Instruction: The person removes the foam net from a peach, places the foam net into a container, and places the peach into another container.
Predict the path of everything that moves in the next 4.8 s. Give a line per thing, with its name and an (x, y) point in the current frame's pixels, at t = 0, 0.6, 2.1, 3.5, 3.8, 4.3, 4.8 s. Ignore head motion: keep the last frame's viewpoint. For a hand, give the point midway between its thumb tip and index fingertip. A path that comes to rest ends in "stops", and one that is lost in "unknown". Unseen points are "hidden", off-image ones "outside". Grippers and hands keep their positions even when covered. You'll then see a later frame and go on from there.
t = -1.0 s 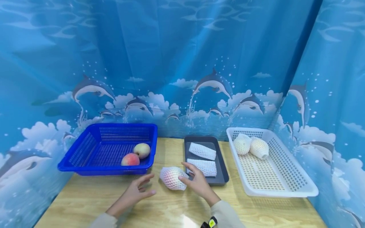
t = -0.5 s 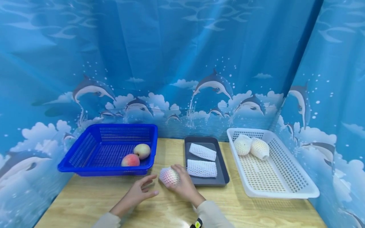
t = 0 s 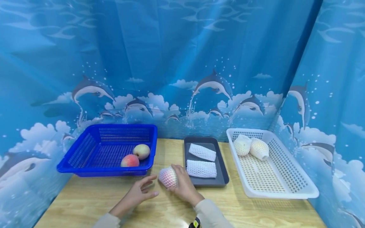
pink peach: (169, 177) (170, 176) (190, 159) (191, 156) (190, 157) (187, 156) (185, 156)
white foam net: (168, 177) (169, 175) (188, 159) (191, 156) stops
left hand: (156, 184) (156, 184) (162, 156) (176, 154) stops
right hand: (170, 177) (170, 175) (189, 157) (192, 153) (192, 154) (194, 153) (195, 153)

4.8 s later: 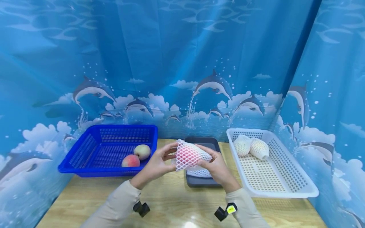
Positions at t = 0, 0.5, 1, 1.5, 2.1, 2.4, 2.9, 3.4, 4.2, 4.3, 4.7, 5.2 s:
pink peach: (185, 156) (182, 158) (178, 158) (175, 158) (165, 159) (158, 158) (148, 155) (138, 151) (118, 148) (115, 149) (110, 152) (117, 152)
white foam net: (191, 156) (189, 157) (187, 158) (188, 158) (198, 156) (200, 157) (203, 164) (203, 171) (203, 175) stops
left hand: (179, 154) (179, 157) (177, 158) (174, 157) (165, 157) (159, 156) (149, 154) (138, 149) (117, 145) (114, 145) (110, 149) (117, 149)
right hand: (195, 153) (194, 156) (194, 157) (198, 156) (208, 151) (210, 152) (211, 160) (210, 165) (209, 172) stops

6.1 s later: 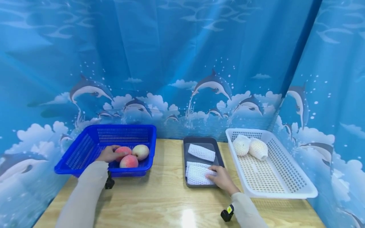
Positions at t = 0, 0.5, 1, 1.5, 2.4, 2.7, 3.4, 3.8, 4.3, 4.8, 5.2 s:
left hand: (122, 150) (122, 150) (121, 150) (119, 146) (135, 139) (142, 143) (157, 155) (160, 157) (165, 164) (168, 167) (168, 167)
right hand: (206, 173) (206, 173) (207, 171) (207, 167) (218, 152) (224, 147) (243, 135) (249, 137) (247, 145) (245, 148) (243, 149)

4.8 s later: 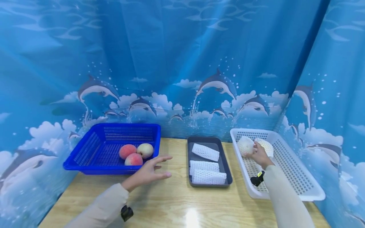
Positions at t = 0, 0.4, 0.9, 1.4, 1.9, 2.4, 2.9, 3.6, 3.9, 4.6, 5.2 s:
peach wrapped in white foam net: (246, 146) (245, 149) (245, 150) (246, 152) (249, 152) (254, 145) (251, 143) (228, 152) (213, 158) (188, 171) (176, 176)
right hand: (250, 148) (248, 150) (246, 152) (246, 152) (249, 151) (254, 143) (252, 141) (228, 150) (213, 156) (187, 170) (173, 176)

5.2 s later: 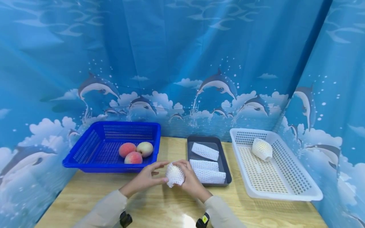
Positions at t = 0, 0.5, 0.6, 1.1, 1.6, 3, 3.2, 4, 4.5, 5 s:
peach wrapped in white foam net: (176, 175) (172, 179) stops
left hand: (168, 171) (166, 174) (165, 174) (164, 176) (164, 176) (158, 172) (153, 172) (147, 172) (153, 173) (161, 175)
right hand: (173, 175) (172, 179) (171, 180) (173, 175) (173, 175) (194, 166) (201, 164) (210, 163) (195, 166) (172, 171)

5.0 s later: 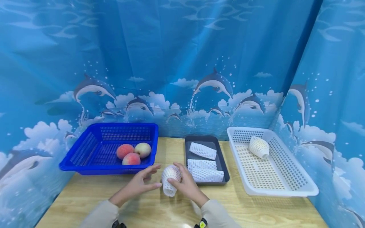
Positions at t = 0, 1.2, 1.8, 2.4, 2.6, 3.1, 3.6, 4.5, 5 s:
peach wrapped in white foam net: (171, 179) (171, 178) (180, 166) (184, 164) (183, 165) (184, 165) (186, 166) stops
left hand: (160, 175) (159, 175) (163, 169) (175, 159) (177, 159) (179, 160) (176, 160) (178, 163) (180, 163)
right hand: (170, 171) (170, 173) (180, 162) (184, 162) (183, 163) (184, 161) (184, 164) stops

